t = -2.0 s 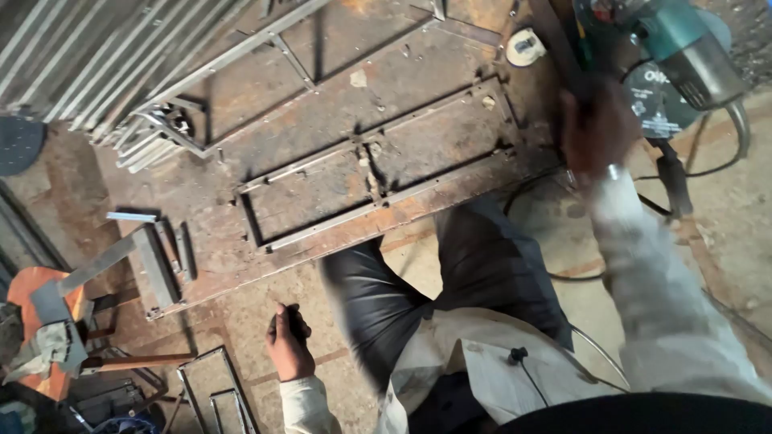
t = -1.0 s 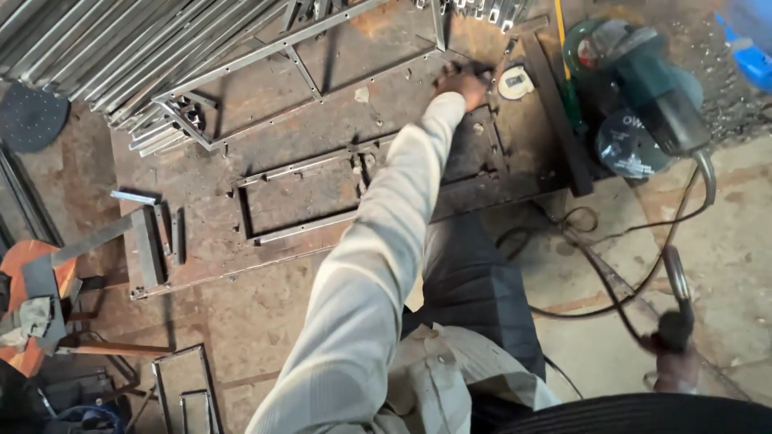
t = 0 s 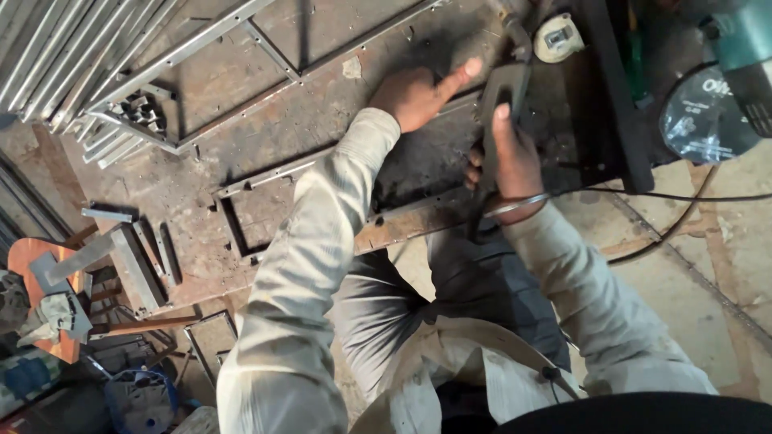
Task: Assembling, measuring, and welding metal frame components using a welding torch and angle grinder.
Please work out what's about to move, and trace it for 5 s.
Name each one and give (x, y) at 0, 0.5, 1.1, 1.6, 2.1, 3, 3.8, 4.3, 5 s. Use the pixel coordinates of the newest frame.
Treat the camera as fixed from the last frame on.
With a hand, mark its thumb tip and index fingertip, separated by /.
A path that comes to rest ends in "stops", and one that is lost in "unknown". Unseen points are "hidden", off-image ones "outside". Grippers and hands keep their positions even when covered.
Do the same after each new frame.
welding torch with dark handle: (507, 87) (496, 93) (492, 91) (491, 94) stops
left hand: (473, 70)/(427, 112) (495, 112)/(433, 135) (486, 111)/(427, 135) (486, 111)/(428, 137) (486, 112)/(433, 131) (487, 114)/(435, 135) (484, 117)/(428, 139) stops
right hand: (507, 110)/(482, 137) (489, 123)/(463, 146) (486, 120)/(460, 142) (486, 122)/(461, 144) (485, 124)/(459, 145) stops

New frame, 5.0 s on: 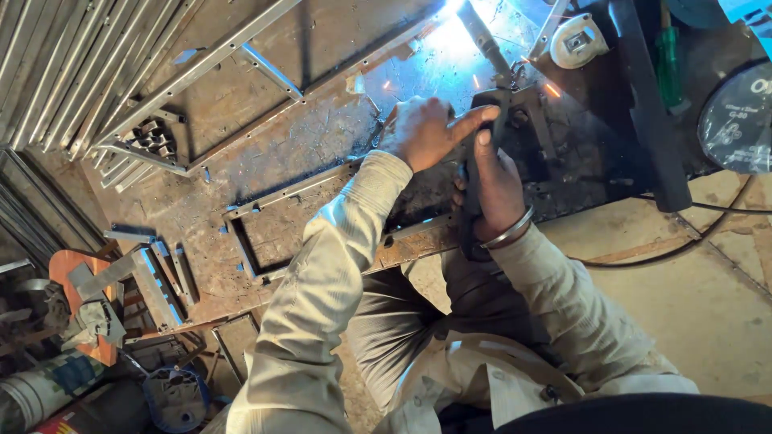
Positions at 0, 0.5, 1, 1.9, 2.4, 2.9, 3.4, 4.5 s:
welding torch with dark handle: (493, 102) (494, 104) (495, 103) (499, 101) (498, 100) (501, 99) (500, 94) (508, 53)
left hand: (487, 121)/(434, 137) (488, 118)/(433, 139) (489, 118)/(436, 136) (492, 115)/(434, 134) (486, 116)/(443, 116) (496, 115)/(441, 128) (482, 119)/(473, 105) (481, 69)/(461, 99)
right hand: (488, 134)/(463, 156) (491, 135)/(467, 158) (491, 133)/(465, 153) (495, 131)/(469, 152) (493, 131)/(464, 158) (497, 128)/(471, 150) (499, 128)/(471, 152) (519, 88)/(490, 109)

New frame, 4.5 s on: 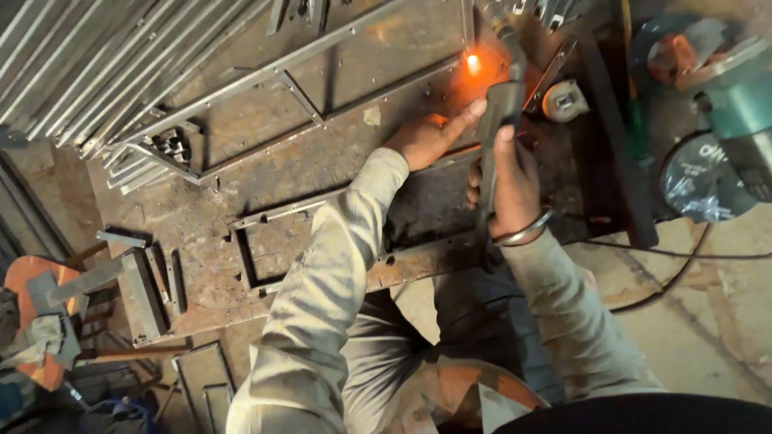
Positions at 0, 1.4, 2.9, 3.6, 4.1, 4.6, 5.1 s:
welding torch with dark handle: (504, 102) (498, 90) (495, 89) (271, 201) (272, 192) stops
left hand: (479, 114)/(456, 140) (470, 112)/(456, 140) (467, 117)/(452, 148) (263, 214)/(308, 215) (268, 218)/(298, 198) (269, 215)/(302, 193) (274, 210)/(306, 192)
right hand: (513, 130)/(485, 148) (504, 122)/(477, 136) (515, 127)/(483, 139) (295, 228)/(292, 187) (298, 225)/(297, 181) (295, 224)/(293, 185) (299, 219)/(296, 182)

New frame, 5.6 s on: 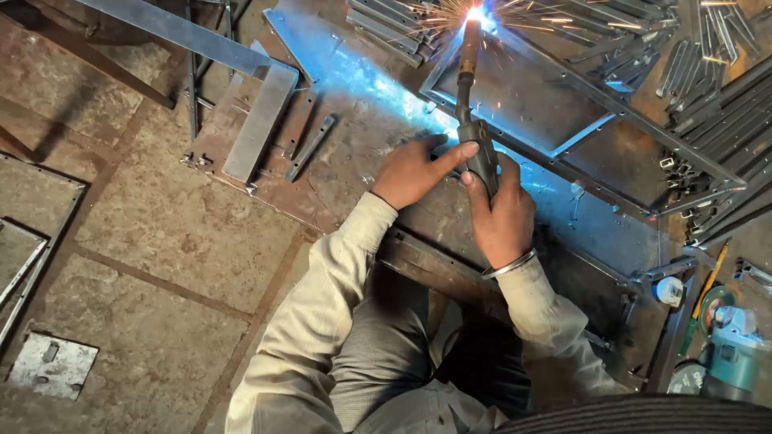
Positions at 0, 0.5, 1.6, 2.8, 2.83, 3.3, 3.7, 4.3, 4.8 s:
welding torch with dark handle: (473, 131) (470, 133) (450, 158) (471, 153) (467, 154) (457, 154) (454, 154) stops
left hand: (470, 151)/(449, 148) (467, 152)/(445, 150) (458, 172)/(430, 156) (465, 171)/(431, 160) (466, 171)/(431, 163) (462, 170)/(434, 160) (460, 170)/(432, 161) stops
right hand: (466, 177)/(497, 154) (464, 177)/(493, 156) (452, 194)/(474, 176) (477, 190)/(478, 191) (473, 191)/(474, 189) (460, 191)/(472, 182) (460, 192)/(473, 176) (454, 193)/(464, 175) (454, 192)/(464, 177)

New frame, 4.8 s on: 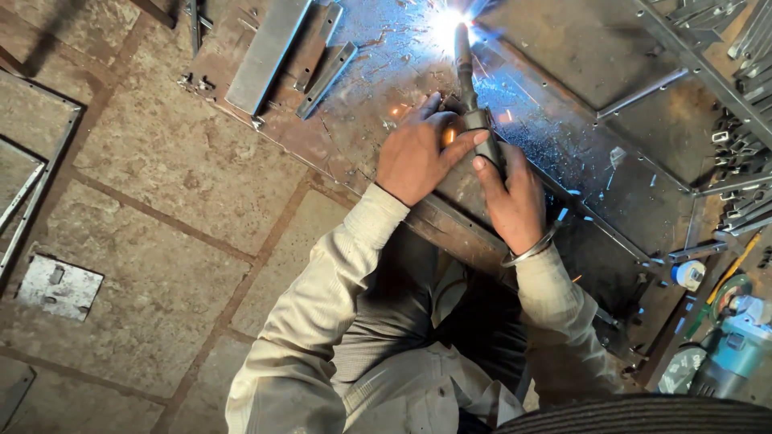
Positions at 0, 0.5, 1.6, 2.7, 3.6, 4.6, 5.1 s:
welding torch with dark handle: (478, 121) (471, 125) (482, 123) (561, 175) (604, 143) stops
left hand: (483, 139)/(453, 119) (481, 141)/(443, 130) (486, 143)/(447, 121) (520, 167)/(491, 140) (590, 155)/(533, 163) (579, 159)/(524, 163) (572, 160)/(523, 155)
right hand: (478, 161)/(490, 145) (473, 163)/(486, 143) (479, 164)/(498, 144) (560, 208)/(552, 205) (594, 168)/(576, 173) stops

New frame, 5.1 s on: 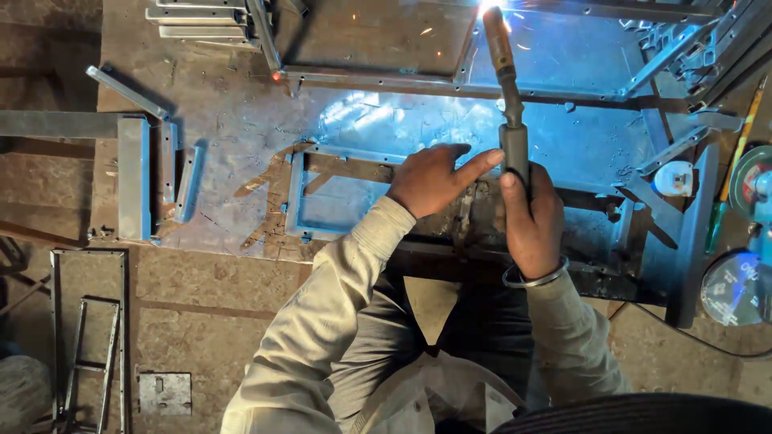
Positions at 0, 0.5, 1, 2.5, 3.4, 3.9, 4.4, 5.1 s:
welding torch with dark handle: (514, 136) (514, 140) (489, 168) (486, 169) (484, 168) (487, 167) (559, 252) (594, 331)
left hand: (494, 161)/(463, 156) (496, 163)/(454, 180) (489, 183)/(451, 158) (486, 184)/(438, 186) (486, 185)/(433, 196) (487, 180)/(443, 172) (447, 205)/(427, 182) (442, 184)/(418, 146)
right hand: (507, 174)/(504, 172) (507, 177)/(501, 178) (490, 200)/(497, 209) (483, 200)/(489, 195) (482, 199)/(491, 191) (484, 198)/(492, 196) (549, 284)/(552, 270) (589, 337)/(575, 335)

